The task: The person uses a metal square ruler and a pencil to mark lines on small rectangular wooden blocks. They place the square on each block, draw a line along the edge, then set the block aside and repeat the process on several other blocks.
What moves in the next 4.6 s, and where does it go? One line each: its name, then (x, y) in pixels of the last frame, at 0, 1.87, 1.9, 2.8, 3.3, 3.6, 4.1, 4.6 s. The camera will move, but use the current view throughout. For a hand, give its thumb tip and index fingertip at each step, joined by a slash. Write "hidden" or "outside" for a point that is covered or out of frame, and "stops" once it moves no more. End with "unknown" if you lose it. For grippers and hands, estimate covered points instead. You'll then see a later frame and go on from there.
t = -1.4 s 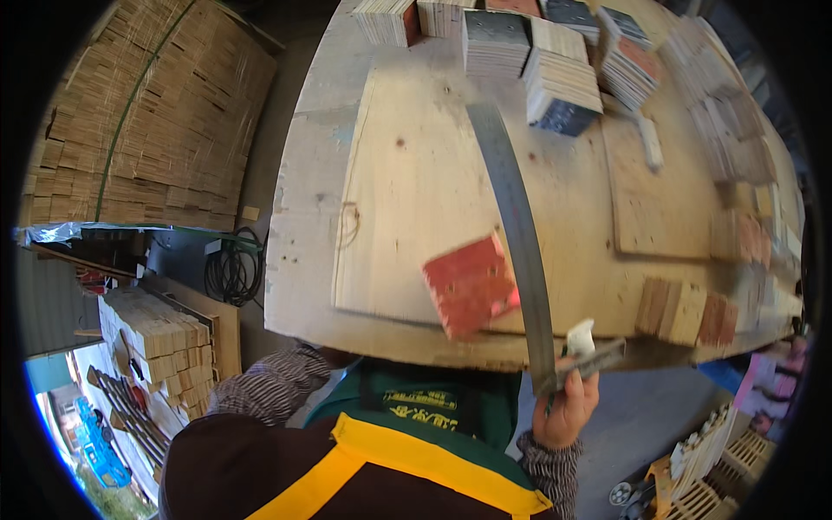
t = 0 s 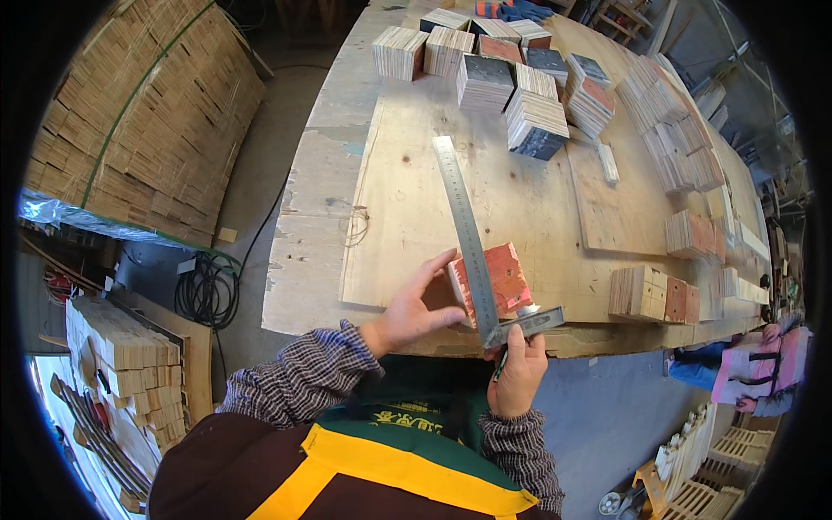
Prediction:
green pencil: (499, 365) hidden hidden hidden hidden hidden (534, 364) (572, 346)
left hand: (462, 316)/(454, 252) (471, 318)/(470, 255) (471, 319)/(470, 255) (470, 315)/(470, 257) (468, 312)/(470, 257) (467, 302)/(469, 258) (474, 288)/(468, 257) (476, 287)/(470, 256)
right hand: (515, 326)/(518, 314) (507, 320)/(533, 299) (508, 320)/(533, 300) (506, 319)/(532, 298) (506, 319)/(529, 299) (504, 319)/(530, 298) (537, 340)/(549, 319) (582, 341)/(571, 313)

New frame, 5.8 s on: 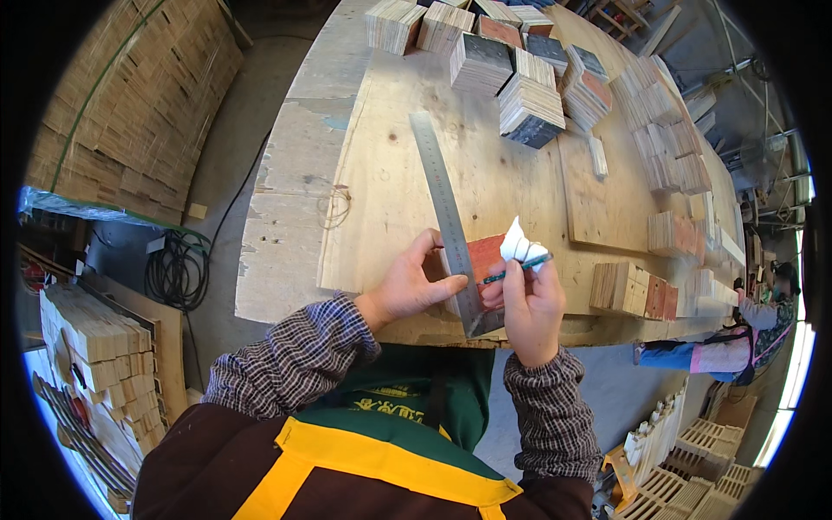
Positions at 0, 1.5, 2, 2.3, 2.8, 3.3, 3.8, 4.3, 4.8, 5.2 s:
metal square ruler: (451, 229) (451, 227) (451, 226) (452, 231) (447, 230) (445, 226) (440, 215) (429, 231) (428, 272) (511, 243)
green pencil: (515, 269) (508, 231) (511, 226) (521, 288) (518, 293) (543, 224) hidden hidden hidden hidden
red-topped plywood block: (478, 269) (480, 275) (481, 273) (481, 271) (478, 271) (482, 270) (475, 250) (465, 250) (462, 255) (467, 267)
left hand: (463, 281)/(455, 248) (464, 284)/(457, 251) (464, 283)/(457, 250) (462, 283)/(454, 250) (459, 281)/(452, 249) (458, 279)/(453, 246) (445, 264)/(447, 226) (445, 289)/(432, 237) (431, 297)/(446, 205) (449, 299)/(450, 214)
right hand: (509, 265)/(507, 252) (506, 227)/(501, 222) (505, 225)/(499, 218) (513, 282)/(508, 274) (507, 286)/(505, 274) (533, 222)/(528, 204) (489, 320)/(510, 310) (482, 297)/(507, 290) (511, 319)/(528, 297) (562, 343)/(573, 326)

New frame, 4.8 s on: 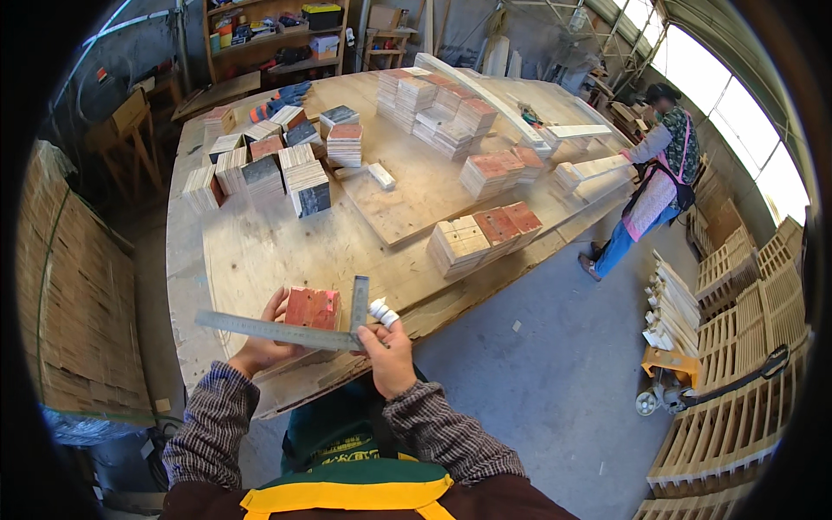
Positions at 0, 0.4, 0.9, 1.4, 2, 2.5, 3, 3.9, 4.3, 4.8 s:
metal square ruler: (283, 333) (327, 281) (277, 318) (264, 318) stops
green pencil: hidden hidden (380, 351) (362, 352) (363, 346) (362, 345) (359, 346) (386, 319) (351, 319) (340, 316)
left hand: (306, 351)/(283, 288) (320, 345)/(286, 291) (322, 352)/(273, 322) (309, 346)/(287, 322) (302, 339)/(284, 316) (302, 340)/(285, 316) (301, 332)/(282, 310) stops
right hand: (361, 328)/(371, 307) (412, 318)/(417, 300) (355, 333)/(366, 315) (337, 333)/(347, 315) (338, 332)/(348, 313) (336, 331)/(347, 312) (333, 332)/(345, 313) (380, 311)/(377, 296) (342, 311)/(332, 307) (327, 311)/(319, 306)

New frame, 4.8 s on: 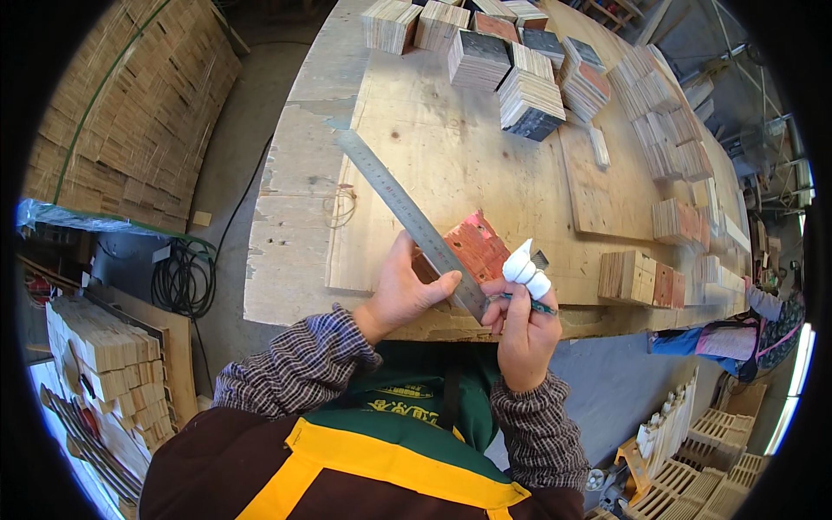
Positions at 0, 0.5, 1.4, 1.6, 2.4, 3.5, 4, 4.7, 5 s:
green pencil: (529, 303) (513, 259) (496, 233) (514, 253) (496, 232) (533, 279) (520, 255) (505, 237) (529, 270)
red-topped plywood block: (472, 253) (463, 249) (459, 257) (464, 250) (455, 261) (471, 254) (467, 251) (455, 253) (464, 253)
right hand: (518, 287)/(509, 271) (502, 246)/(486, 239) (490, 220)/(474, 218) (503, 238)/(487, 240) (482, 219)/(467, 220) (520, 263)/(506, 260) (509, 238)/(493, 239) (489, 228)/(477, 236) (512, 264)/(499, 261)

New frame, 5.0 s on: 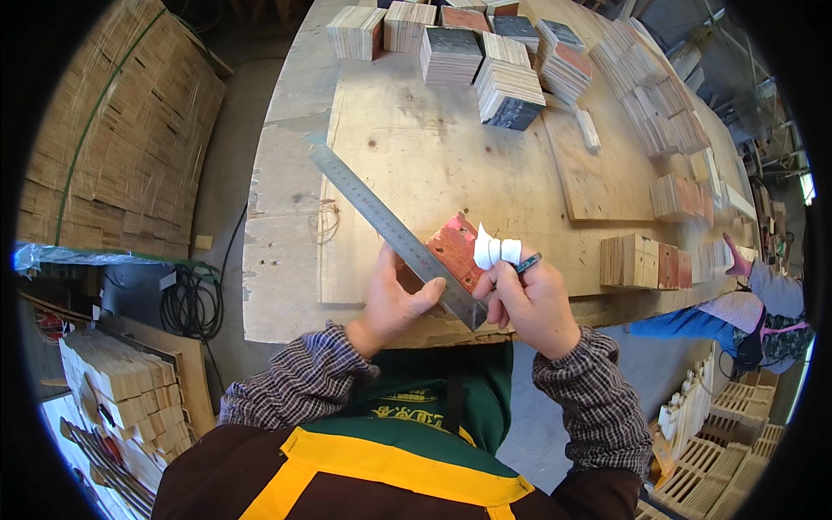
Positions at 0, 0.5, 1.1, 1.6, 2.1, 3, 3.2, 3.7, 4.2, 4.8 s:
metal square ruler: (402, 239) (395, 237) (347, 282) (339, 262) (338, 257) (326, 268) (326, 270) (342, 268) (457, 229) (564, 210)
green pencil: (516, 269) (507, 218) (515, 247) (520, 266) hidden hidden hidden hidden hidden hidden
red-topped plywood block: (451, 256) (450, 257) (451, 256) (446, 255) (465, 254) (707, 279) (685, 266) (696, 266) stops
left hand: (442, 280)/(420, 235) (437, 278)/(416, 228) (353, 302)/(372, 307) (341, 276)/(353, 287) (339, 276)/(351, 288) (328, 282)/(337, 294) (328, 285)/(337, 297) (345, 281)/(355, 294) (461, 233)/(482, 244) (498, 113)/(499, 73)
right hand: (497, 264)/(484, 262) (496, 206)/(476, 201) (553, 327)/(569, 311) (432, 298)/(508, 250) (453, 286)/(530, 253) (701, 281)/(714, 296) (690, 272)/(698, 281) (641, 326)/(651, 314) (517, 321)/(509, 302) (576, 278)/(565, 269)

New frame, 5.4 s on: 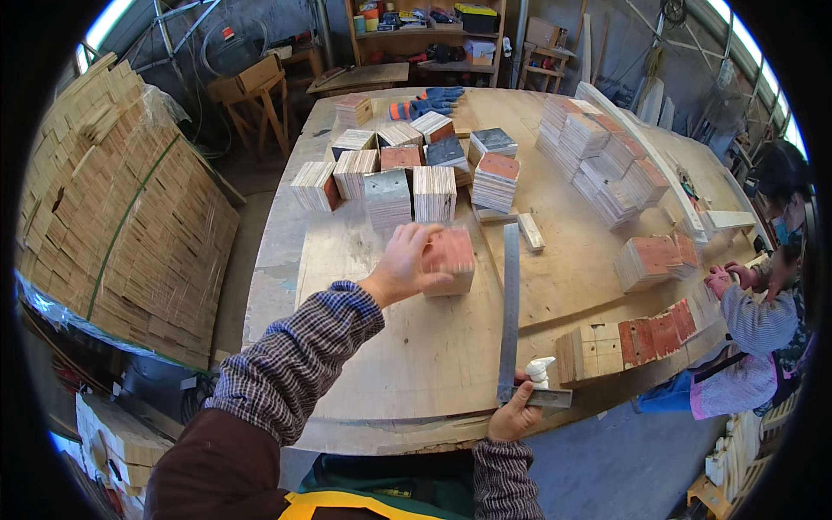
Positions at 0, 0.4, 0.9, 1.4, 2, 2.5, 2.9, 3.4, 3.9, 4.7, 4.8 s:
metal square ruler: (510, 322) (506, 322) (507, 334) (460, 401) (457, 398) (482, 411) (468, 413) (471, 405) (439, 392) (365, 357) (365, 357)
plywood block with red and black faces: (446, 260) (451, 267) (355, 376) (358, 384) (355, 383) (355, 383) (355, 383) (367, 384) (382, 388) (388, 382) (388, 381)
left hand: (442, 280)/(439, 226) (441, 291)/(437, 219) (353, 403)/(325, 327) (368, 416)/(319, 351) (367, 443)/(346, 399) (351, 430)/(348, 408) (350, 410)/(314, 355) (361, 405)/(339, 350) (355, 406)/(340, 350) (354, 359)/(358, 352) (358, 360)/(359, 352)
right hand: (529, 382)/(521, 374) (525, 374)/(518, 369) (534, 383)/(521, 379) (503, 455)/(488, 445) (502, 457)/(483, 449) (515, 464)/(495, 457) (504, 464)/(483, 457) (500, 460)/(493, 449) (482, 450)/(468, 441) (408, 398)/(419, 392) (410, 400)/(423, 394)

